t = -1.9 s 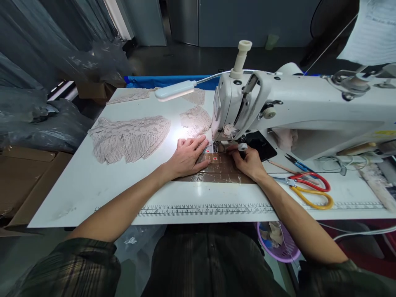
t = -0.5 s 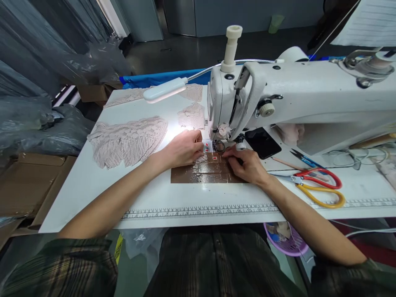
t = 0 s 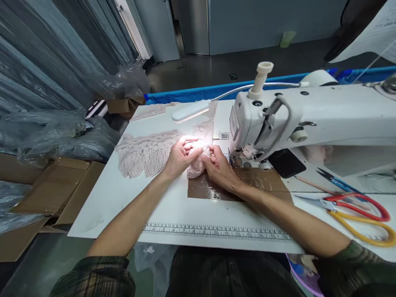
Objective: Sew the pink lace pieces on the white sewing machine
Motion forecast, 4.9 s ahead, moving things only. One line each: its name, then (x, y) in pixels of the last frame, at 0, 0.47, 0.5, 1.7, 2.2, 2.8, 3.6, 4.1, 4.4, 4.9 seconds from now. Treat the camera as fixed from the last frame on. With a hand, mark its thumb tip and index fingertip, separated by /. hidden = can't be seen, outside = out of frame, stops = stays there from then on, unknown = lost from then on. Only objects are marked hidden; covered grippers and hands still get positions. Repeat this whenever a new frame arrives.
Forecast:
pink lace piece: (197, 163) (198, 162) (198, 162) (197, 165) (197, 165) (230, 175) (220, 206) (220, 214) (218, 212) (202, 200)
blue thread snips: (336, 181) (336, 181) (336, 181) (336, 181) (336, 181) (336, 181) (335, 175) (273, 180) (232, 173) (284, 178)
left hand: (203, 152)/(197, 143) (204, 153)/(198, 145) (204, 153)/(198, 145) (203, 154)/(198, 146) (204, 155)/(199, 145) (214, 163)/(212, 163) (232, 230)/(226, 229) (222, 210)/(223, 197) (222, 214)/(223, 197) (204, 182)/(199, 180)
right hand: (200, 158)/(204, 154) (209, 150)/(211, 159) (209, 150)/(210, 158) (209, 152)/(209, 159) (207, 152)/(207, 155) (237, 210)/(234, 210) (336, 183)/(335, 182) (275, 188)/(267, 185) (233, 175)/(243, 189) (283, 180)/(290, 192)

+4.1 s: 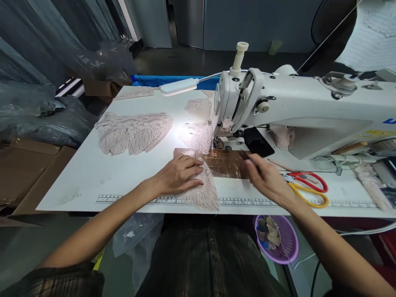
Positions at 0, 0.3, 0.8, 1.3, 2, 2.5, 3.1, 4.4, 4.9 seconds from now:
pink lace piece: (199, 181) (198, 180) (184, 170) (186, 169) (186, 169) (186, 169) (186, 169) (186, 169) (198, 172)
blue thread snips: (246, 158) (214, 155) (256, 160) (286, 160) stops
left hand: (202, 183)/(203, 173) (201, 186)/(204, 173) (187, 159)/(183, 159) (214, 154)/(209, 145) (211, 149)/(211, 145) (211, 146)/(209, 146) (208, 142)/(210, 144) (198, 132)/(195, 133) (199, 189)/(205, 169)
right hand: (247, 162)/(242, 163) (214, 155)/(222, 168) (254, 159)/(259, 170) (257, 160)/(252, 155) (217, 162)/(211, 158) (219, 158)/(213, 152) stops

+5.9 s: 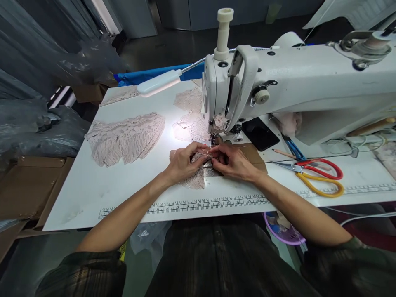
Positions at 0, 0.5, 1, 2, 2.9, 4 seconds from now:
left hand: (207, 157)/(207, 151) (207, 159)/(208, 148) (208, 158)/(206, 148) (206, 160)/(207, 148) (206, 160)/(207, 147) (210, 159)/(212, 157)
right hand: (214, 162)/(210, 156) (214, 157)/(216, 159) (215, 155)/(214, 157) (214, 158)/(214, 160) (213, 156)/(215, 156) (213, 153)/(218, 156)

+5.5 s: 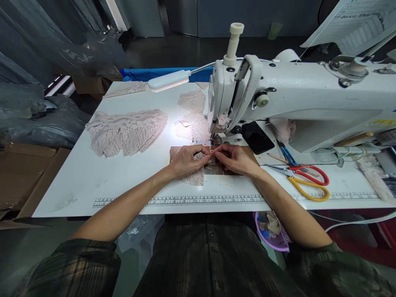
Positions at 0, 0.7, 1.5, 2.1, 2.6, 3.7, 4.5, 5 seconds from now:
left hand: (209, 157)/(208, 158) (207, 161)/(208, 162) (207, 160)/(210, 159) (205, 164)/(207, 165) (208, 163)/(210, 163) stops

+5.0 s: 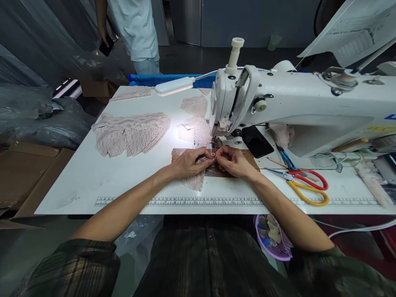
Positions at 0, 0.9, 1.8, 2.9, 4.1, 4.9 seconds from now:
pink lace piece: (195, 172) (192, 171) (191, 193) (202, 168) (205, 169) (198, 178)
left hand: (210, 163)/(210, 162) (207, 164)/(202, 165) (197, 190)/(191, 194) (197, 156)/(206, 150) (210, 160)/(205, 154) (209, 169)/(210, 153)
right hand: (214, 158)/(218, 161) (216, 172)/(213, 161) (224, 192)/(215, 192) (208, 161)/(209, 162) (213, 157)/(214, 158) (220, 148)/(221, 155)

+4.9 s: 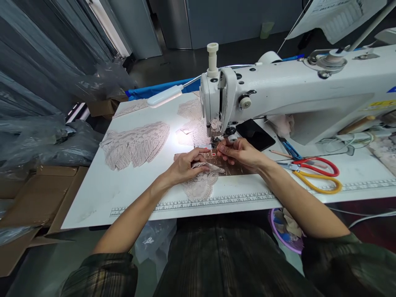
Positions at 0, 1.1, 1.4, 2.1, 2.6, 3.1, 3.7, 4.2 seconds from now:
pink lace piece: (200, 180) (202, 176) (202, 178) (204, 186) (202, 185) (208, 173) (204, 169) (200, 169)
left hand: (210, 170)/(210, 154) (211, 167)/(208, 168) (211, 170)/(211, 174) (210, 182)/(209, 187) (211, 181)/(204, 179) (209, 154)/(203, 156) (203, 148)/(198, 153) (199, 143)/(194, 151)
right hand: (216, 148)/(220, 155) (213, 149)/(219, 154) (209, 158)/(216, 161) (221, 160)/(225, 165) (215, 192)/(210, 171) (202, 169)/(210, 169) (203, 165)/(209, 166) (200, 164)/(205, 166)

